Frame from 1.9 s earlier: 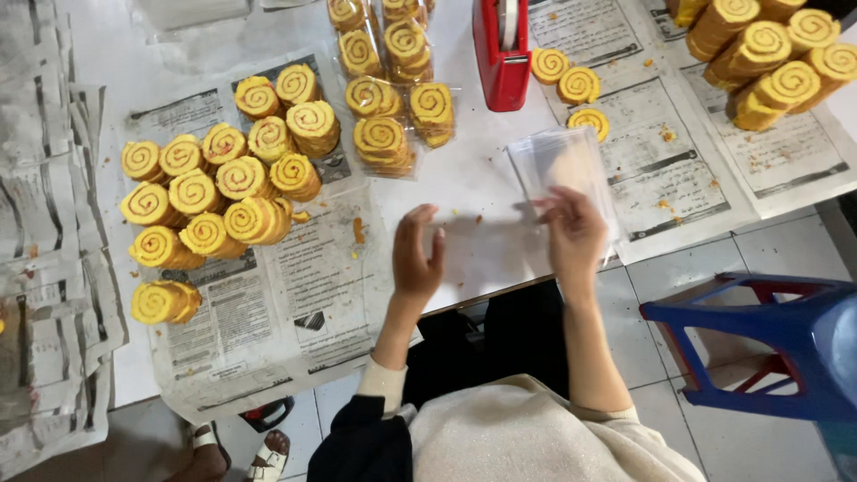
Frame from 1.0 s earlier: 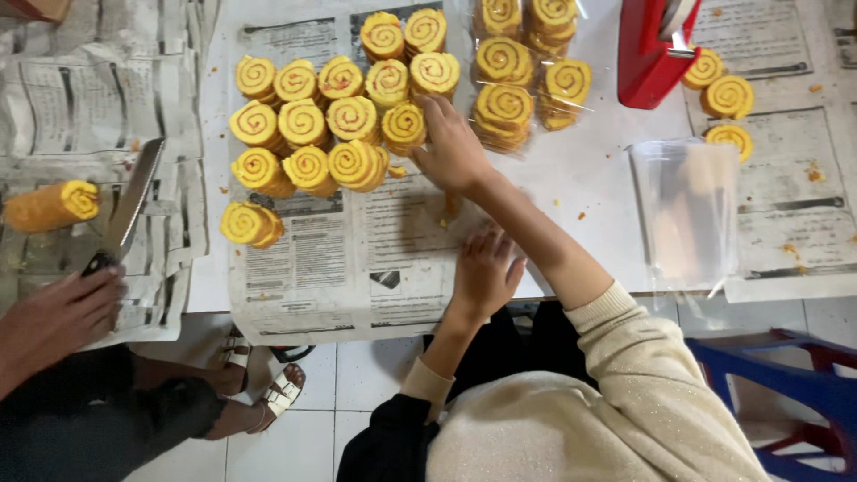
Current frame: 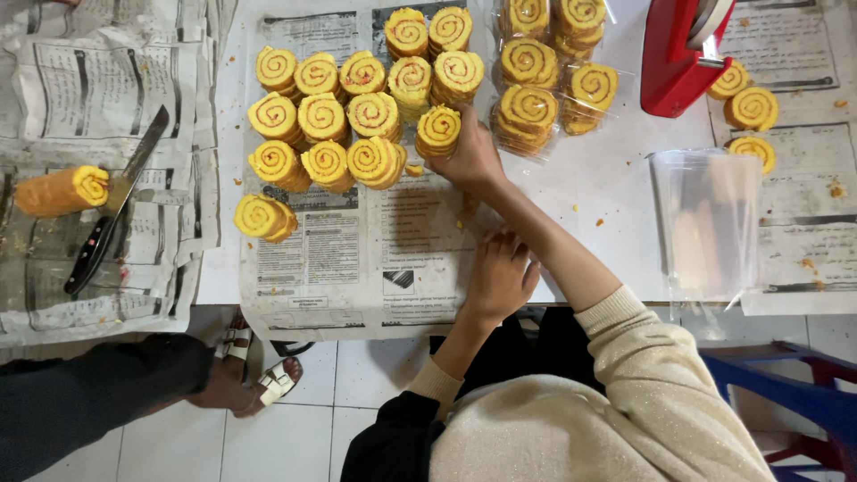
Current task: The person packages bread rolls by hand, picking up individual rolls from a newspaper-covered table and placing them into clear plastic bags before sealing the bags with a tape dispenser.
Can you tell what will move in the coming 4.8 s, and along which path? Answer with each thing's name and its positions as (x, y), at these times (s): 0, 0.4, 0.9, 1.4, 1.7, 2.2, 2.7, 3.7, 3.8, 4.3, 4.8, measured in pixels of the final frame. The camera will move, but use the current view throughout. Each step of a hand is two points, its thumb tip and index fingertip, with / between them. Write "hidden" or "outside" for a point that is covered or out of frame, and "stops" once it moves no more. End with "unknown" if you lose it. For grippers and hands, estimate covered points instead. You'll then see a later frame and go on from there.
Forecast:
yellow spiral roll slice: (438, 129) (433, 130) (440, 125) (511, 138) (577, 220) (565, 227) (565, 230) (566, 230) (565, 228) (564, 221) (570, 220)
clear plastic bag: hidden hidden hidden (518, 227) (547, 218) (554, 216) (553, 228) (562, 221) (561, 218) (562, 208) (562, 204)
left hand: (540, 263)/(528, 247) (538, 264)/(534, 237) (539, 262)/(535, 235) (539, 261)/(536, 240) (553, 266)/(549, 241) (562, 287)/(549, 253) (552, 280)/(544, 269) (546, 227)/(544, 223) (546, 224)/(543, 221) (566, 258)/(577, 232) (564, 257)/(574, 229)
right hand: (423, 158)/(449, 107) (431, 154)/(432, 99) (439, 150)/(432, 97) (495, 157)/(507, 110) (566, 244)/(578, 194) (555, 249)/(576, 204) (565, 289)/(569, 273) (584, 247)/(585, 228) (583, 246)/(581, 224) (577, 245)/(572, 226) (583, 191)/(585, 183)

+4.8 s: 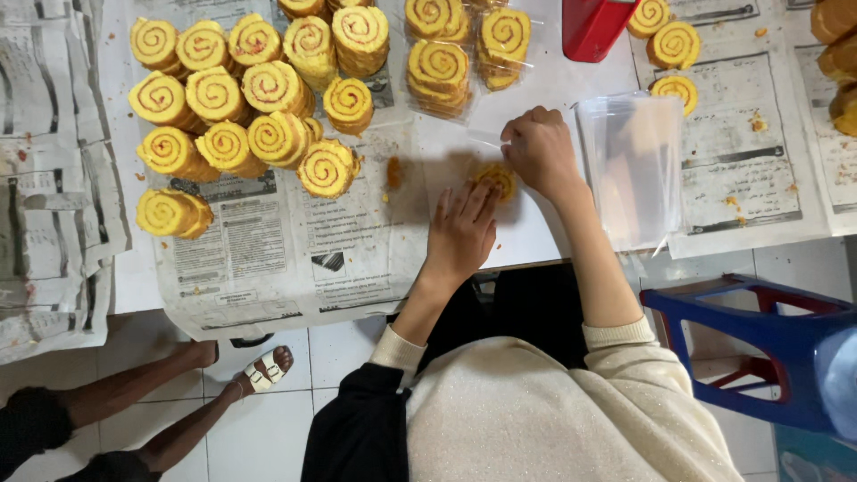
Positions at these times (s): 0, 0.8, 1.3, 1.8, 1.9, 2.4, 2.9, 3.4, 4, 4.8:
clear plastic bag: (489, 165) (492, 175) (495, 181) (501, 181) stops
left hand: (494, 219)/(499, 189) (496, 216)/(500, 186) (480, 192)/(479, 189) (483, 202)/(489, 198) (487, 200)/(490, 196) (489, 197)/(494, 193) (491, 196)/(495, 191) (490, 195)/(495, 192) (495, 198)/(492, 196) (489, 202)/(495, 197)
right hand: (512, 148)/(512, 140) (510, 188)/(506, 186) (504, 203)/(503, 204) (512, 201)/(512, 196) (561, 135)/(556, 146) outside/(621, 10) outside (608, 16)/(608, 35) (602, 34)/(601, 46) (502, 196)/(504, 198)

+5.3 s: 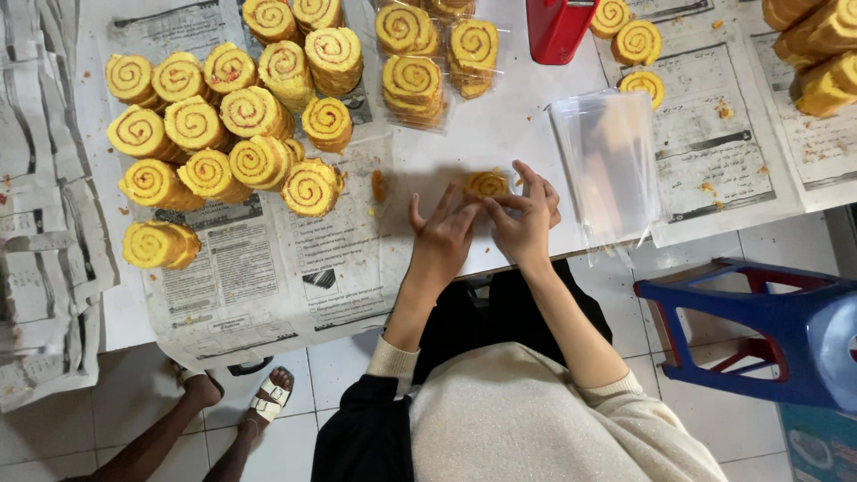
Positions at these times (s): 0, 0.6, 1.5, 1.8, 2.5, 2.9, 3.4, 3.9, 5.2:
yellow spiral roll slice: (486, 185) (485, 184) (477, 182) (479, 206) (493, 128) stops
yellow spiral roll slice: (325, 119) (325, 119) (325, 119) (325, 119) (325, 119) (322, 125) (363, 164) (389, 218) (388, 213)
clear plastic bag: (489, 185) (486, 182) (477, 182) (476, 204) (494, 128) stops
left hand: (472, 218)/(482, 205) (469, 223)/(485, 208) (472, 223)/(473, 208) (478, 223)/(472, 207) (446, 214)/(447, 198) (447, 216)/(446, 213) (449, 255)/(444, 249) (429, 287)/(426, 285) (510, 261)/(518, 254)
right hand: (488, 201)/(489, 201) (487, 199)/(493, 195) (482, 184)/(492, 169) (475, 202)/(472, 185) (415, 124)/(408, 106) (327, 162)/(318, 101) (368, 194)/(360, 145) (400, 253)/(375, 189) (644, 169)/(648, 166)

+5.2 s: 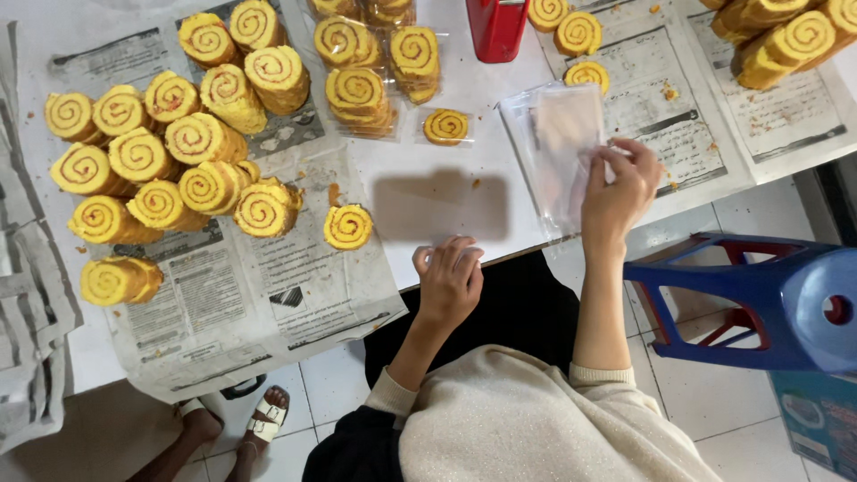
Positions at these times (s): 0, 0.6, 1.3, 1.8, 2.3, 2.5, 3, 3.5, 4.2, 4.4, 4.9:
yellow spiral roll slice: (348, 225) (348, 225) (340, 237) (342, 240) (426, 209) (438, 212) (441, 227) (446, 232) (437, 231) (442, 234) (444, 223)
clear plastic bag: (569, 167) (434, 210) (421, 208) (428, 211) (428, 225) (432, 228) (435, 230) (443, 219) (436, 219) (438, 216) (441, 207)
left hand: (476, 261)/(482, 253) (455, 272)/(454, 262) (449, 280)/(449, 276) (451, 280)/(450, 275) (452, 280)/(453, 256) (452, 279)/(452, 256) (452, 279)/(456, 279) (437, 229)/(438, 226) (451, 262)/(450, 244) (449, 262)/(450, 241) (452, 252)/(449, 228)
right hand: (598, 158)/(601, 154) (448, 205)/(455, 178) (359, 254)/(329, 230) (362, 257)/(326, 230) (432, 228)/(416, 196) (443, 232)/(430, 203) (449, 235)/(440, 187) (456, 246)/(454, 238) (458, 251)/(439, 229) (472, 214)/(453, 198) (454, 193)/(456, 185)

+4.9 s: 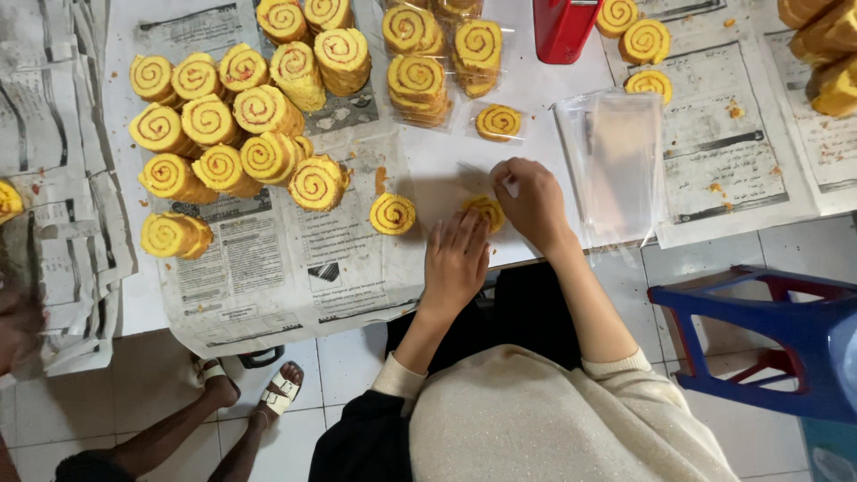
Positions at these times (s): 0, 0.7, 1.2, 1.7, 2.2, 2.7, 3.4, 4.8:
yellow spiral roll slice: (483, 214) (481, 200) (484, 200) (490, 198) stops
left hand: (488, 244)/(488, 220) (474, 219)/(483, 206) (469, 210)/(474, 209) (477, 217)/(485, 211) (482, 222)/(492, 210) (479, 225)/(488, 212) (478, 225)/(489, 209) (475, 232)/(489, 209)
right hand: (495, 188)/(499, 180) (492, 213)/(486, 208) (493, 218)/(488, 213) (502, 219)/(500, 217) (516, 204)/(514, 198) outside/(623, 11) outside (575, 20)/(579, 46)

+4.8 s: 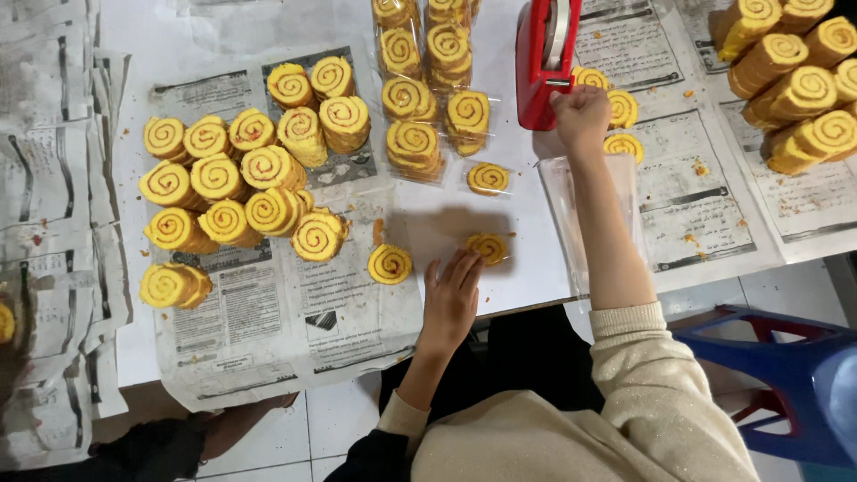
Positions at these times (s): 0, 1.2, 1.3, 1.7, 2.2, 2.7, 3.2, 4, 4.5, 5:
yellow spiral roll slice: (486, 249) (487, 244) (487, 244) (486, 244) (485, 239) (485, 237) (493, 242) (496, 245) (503, 246) (502, 171)
clear plastic bag: (489, 249) (490, 243) (489, 243) (488, 242) (490, 237) (487, 236) (493, 242) (496, 243) (507, 245) (505, 172)
left hand: (470, 283)/(483, 261) (472, 271)/(484, 259) (471, 272)/(484, 260) (472, 275)/(489, 266) (477, 274)/(489, 266) (476, 263)/(485, 248) (489, 261)/(485, 240) (492, 256)/(498, 241) (495, 258)/(502, 247) (483, 255)/(481, 226)
right hand: (556, 91)/(561, 113) (490, 261)/(494, 263) (490, 260)/(494, 262) (491, 255)/(493, 257) (490, 250)/(499, 248) (492, 237)/(499, 221) (501, 251)/(497, 230) (500, 247)/(499, 246) (523, 250)/(526, 225) (514, 172)/(532, 151)

